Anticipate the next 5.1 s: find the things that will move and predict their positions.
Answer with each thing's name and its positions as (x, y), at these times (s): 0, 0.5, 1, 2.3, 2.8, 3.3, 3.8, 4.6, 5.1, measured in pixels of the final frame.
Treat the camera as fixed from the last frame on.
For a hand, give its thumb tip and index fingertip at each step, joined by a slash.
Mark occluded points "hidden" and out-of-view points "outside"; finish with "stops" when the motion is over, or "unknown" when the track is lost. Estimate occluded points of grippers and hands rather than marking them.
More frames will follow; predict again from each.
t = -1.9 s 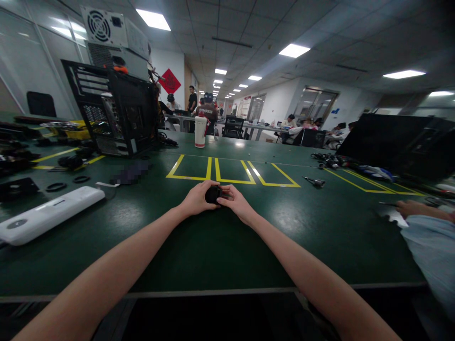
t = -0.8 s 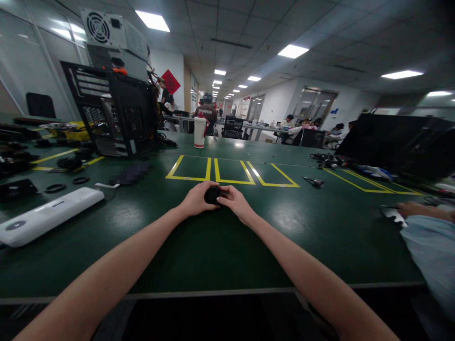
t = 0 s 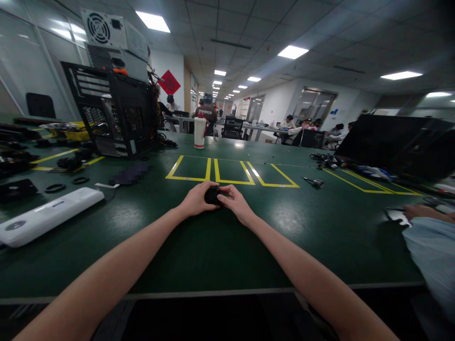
small black round device: (213, 195) (212, 195) (208, 193) (152, 292) (115, 264) (87, 244) (217, 190) (216, 192) (214, 194)
right hand: (220, 197)/(220, 190) (219, 200)/(221, 192) (227, 199)/(230, 191) (150, 305)/(165, 266) (198, 298)/(196, 274) (258, 241)/(255, 231) (224, 193)/(222, 188) (221, 197)/(219, 185) (220, 197)/(219, 188)

